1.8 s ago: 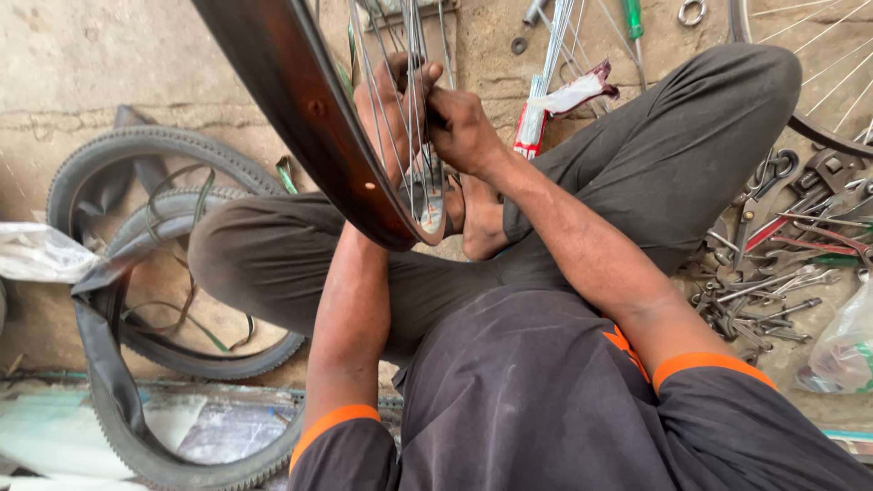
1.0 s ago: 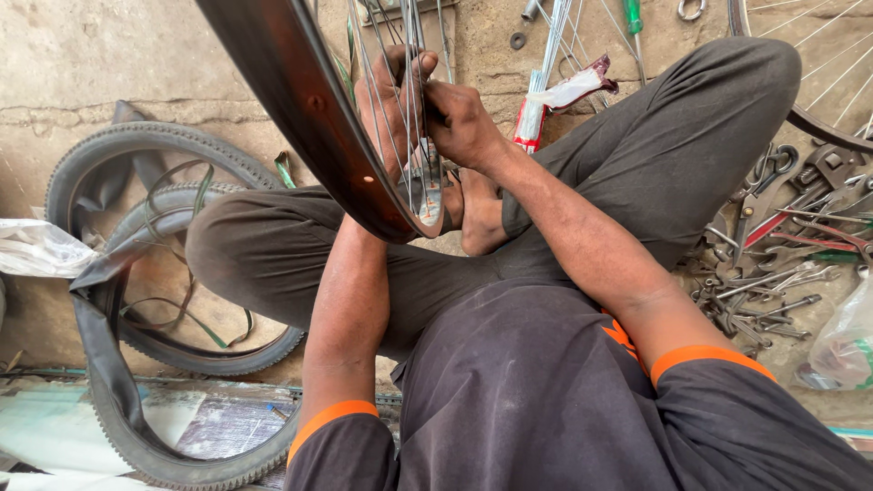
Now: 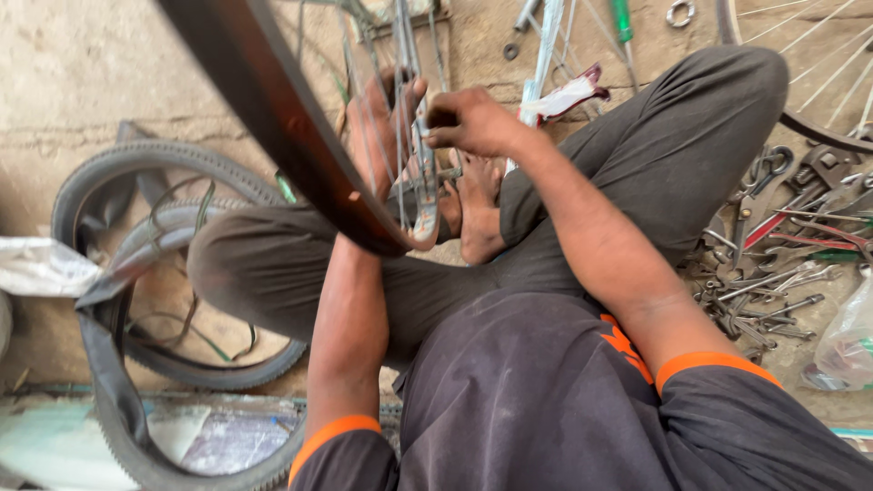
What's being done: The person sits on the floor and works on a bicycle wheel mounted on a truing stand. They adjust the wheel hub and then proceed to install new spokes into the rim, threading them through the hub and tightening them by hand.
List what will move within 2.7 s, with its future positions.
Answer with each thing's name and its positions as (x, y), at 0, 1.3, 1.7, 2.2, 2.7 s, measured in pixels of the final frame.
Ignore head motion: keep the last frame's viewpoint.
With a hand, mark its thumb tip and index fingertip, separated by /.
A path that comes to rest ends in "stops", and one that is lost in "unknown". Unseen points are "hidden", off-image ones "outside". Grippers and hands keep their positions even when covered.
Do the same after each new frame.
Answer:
bicycle wheel with orange reflector: (327, 75) outside outside outside outside
silver spoke: hidden outside (498, 78) (272, 313) (332, 330)
left hand: (422, 83)/(406, 75) (416, 143)/(393, 126) (350, 224)/(345, 224) (149, 375)/(140, 337) (433, 296)/(398, 280)
right hand: (440, 133)/(442, 120) outside (522, 134)/(515, 141) (489, 269)/(476, 248) (494, 306)/(463, 232)

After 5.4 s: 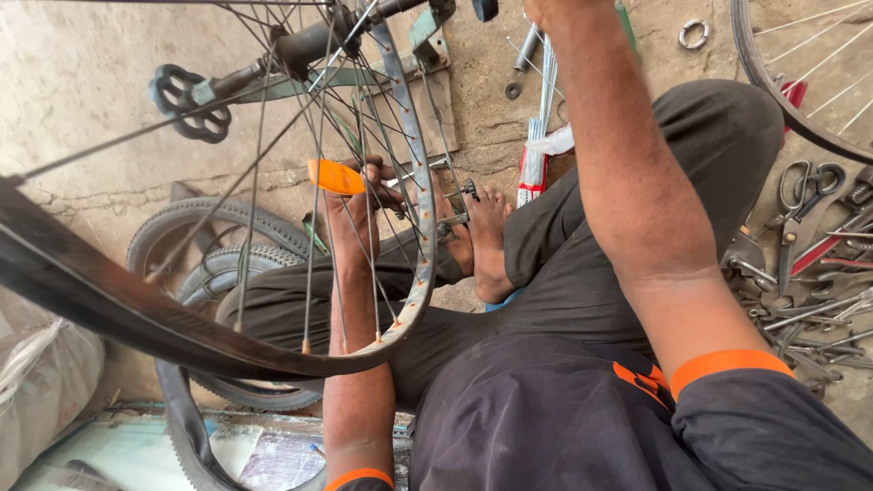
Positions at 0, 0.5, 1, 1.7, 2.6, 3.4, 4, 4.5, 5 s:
bicycle wheel with orange reflector: (280, 95) (281, 91) (266, 103) (266, 89) (278, 87) (295, 73) (279, 85) (260, 89) (271, 80)
silver spoke: hidden hidden (330, 56) (332, 139) (346, 140) (302, 162) (342, 125) (345, 131) (362, 150)
left hand: (369, 168)/(372, 159) (323, 164)/(312, 144) (277, 128)/(275, 109) (351, 214)/(356, 204) (388, 246)/(387, 225) (233, 249)/(299, 268) (354, 241)/(378, 247) (395, 230)/(395, 236) (389, 240)/(382, 245)

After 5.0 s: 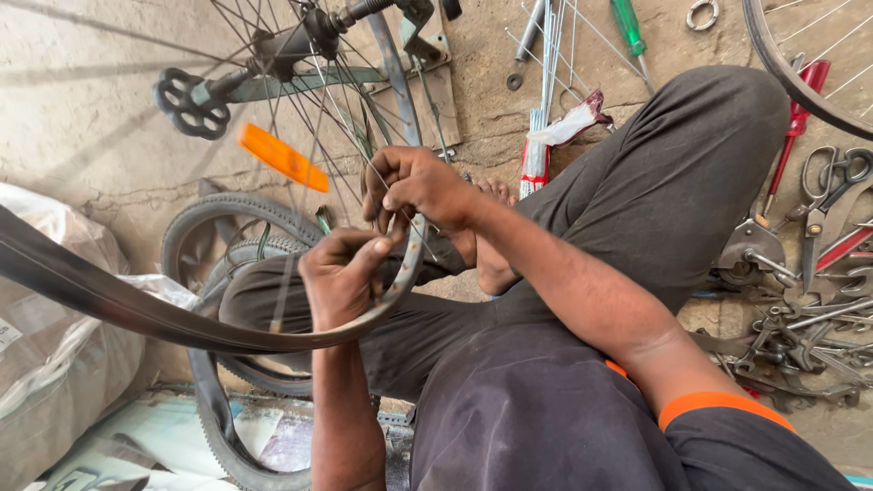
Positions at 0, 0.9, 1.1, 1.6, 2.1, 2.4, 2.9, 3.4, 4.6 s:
bicycle wheel with orange reflector: (273, 82) (263, 82) (253, 93) (275, 76) (271, 76) (269, 72) (281, 68) (286, 88) (275, 133)
silver spoke: (360, 147) (352, 126) (344, 117) (349, 111) (344, 102) (339, 101) (360, 99) (383, 123) (399, 132)
left hand: (385, 235)/(380, 241) (336, 219)/(343, 207) (341, 225)/(361, 207) (365, 205)/(358, 185) (384, 185)/(373, 160) (370, 176)/(376, 173) (353, 168)/(342, 148) (394, 159)/(349, 107) (370, 129)/(398, 107)
right hand: (392, 195)/(375, 185) (390, 214)/(378, 215) (389, 212)/(374, 210) (378, 174)/(369, 154) (378, 147)/(376, 120) (347, 190)/(365, 108) (376, 172)/(370, 130) (394, 155)/(383, 115) (417, 193)/(409, 177)

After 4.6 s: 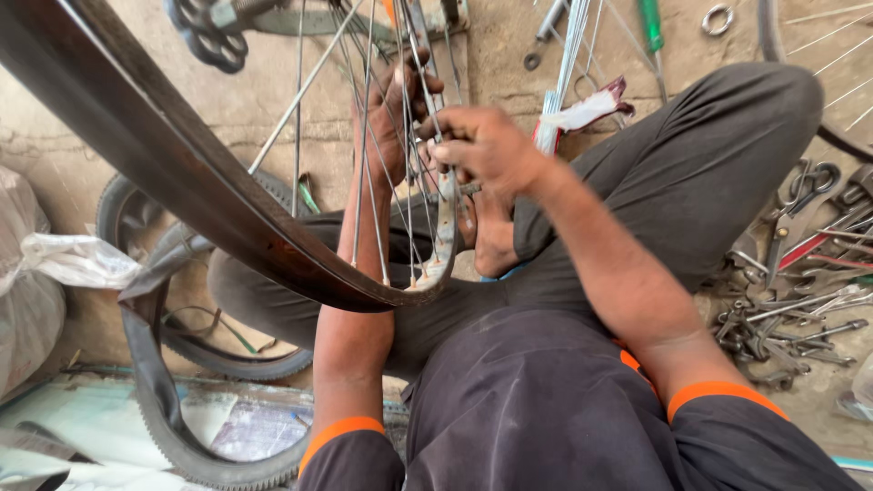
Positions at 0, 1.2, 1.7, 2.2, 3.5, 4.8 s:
bicycle wheel with orange reflector: (293, 68) (288, 19) (310, 3) (301, 11) (292, 14) outside
silver spoke: (424, 85) (397, 67) hidden hidden hidden hidden
silver spoke: hidden outside (563, 33) outside hidden (169, 34)
left hand: (397, 76)/(422, 59) (379, 122)/(384, 115) (311, 135)/(326, 125) (396, 142)/(393, 136) outside (94, 100)/(38, 96)
right hand: (436, 149)/(427, 134) (536, 33)/(548, 18) outside outside (435, 133)/(434, 125) (411, 229)/(392, 214)

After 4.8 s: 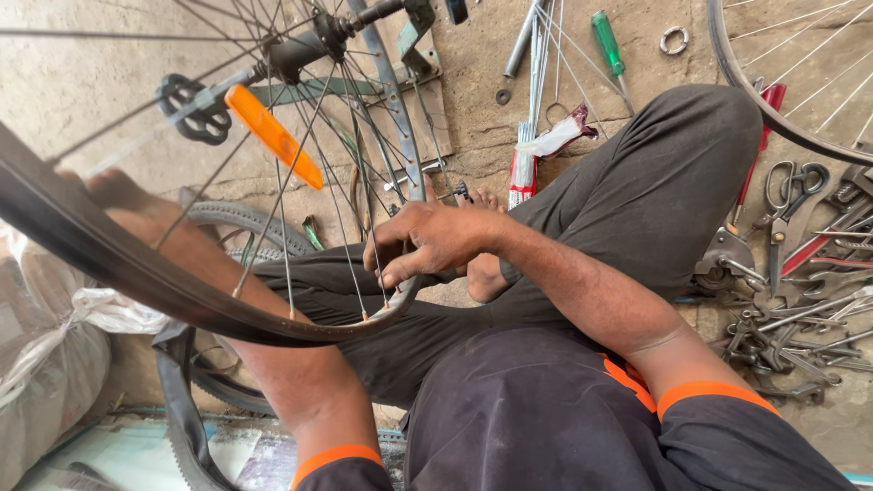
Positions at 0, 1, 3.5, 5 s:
bicycle wheel with orange reflector: (280, 82) (276, 87) (291, 109) (309, 148)
silver spoke: (164, 125) (225, 112) (422, 47) (382, 151)
left hand: (100, 190)/(51, 194) (144, 159)/(149, 148) (358, 197)/(369, 185) (392, 222)/(402, 205)
right hand: (387, 285)/(372, 269) (382, 291)/(362, 275) (556, 98)/(544, 81) (416, 232)/(411, 206)

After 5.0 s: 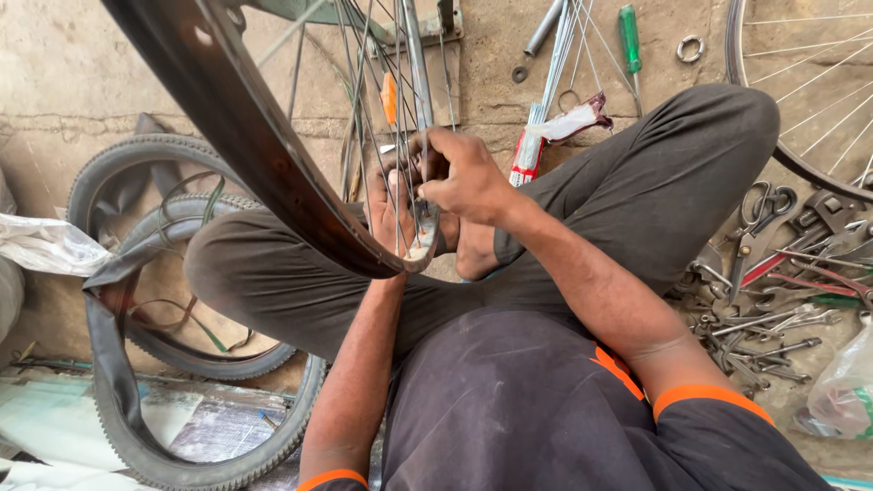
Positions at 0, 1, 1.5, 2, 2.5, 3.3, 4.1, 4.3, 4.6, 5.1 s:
bicycle wheel with orange reflector: (321, 75) (312, 64) (303, 65) (311, 67) (306, 70) (304, 26) outside outside outside (320, 2)
silver spoke: (400, 95) (413, 111) (402, 100) (408, 88) (411, 81) (415, 68) hidden hidden hidden hidden
silver spoke: hidden hidden hidden hidden hidden (572, 48) (597, 26) (600, 11) (310, 359) (64, 123)
left hand: (396, 174)/(406, 159) (418, 203)/(414, 174) (427, 181)/(417, 170) (426, 157)/(422, 147) (419, 156)/(427, 154) (420, 169)/(410, 145) (324, 264)/(303, 233) (328, 279)/(284, 259) (352, 358)/(310, 321) outside
right hand: (423, 187)/(421, 159) (448, 228)/(428, 203) (429, 237)/(430, 232) (446, 192)/(457, 201) (428, 183)/(426, 167) (581, 2)/outside outside outside (410, 295)/(378, 296) (428, 155)/(424, 154)

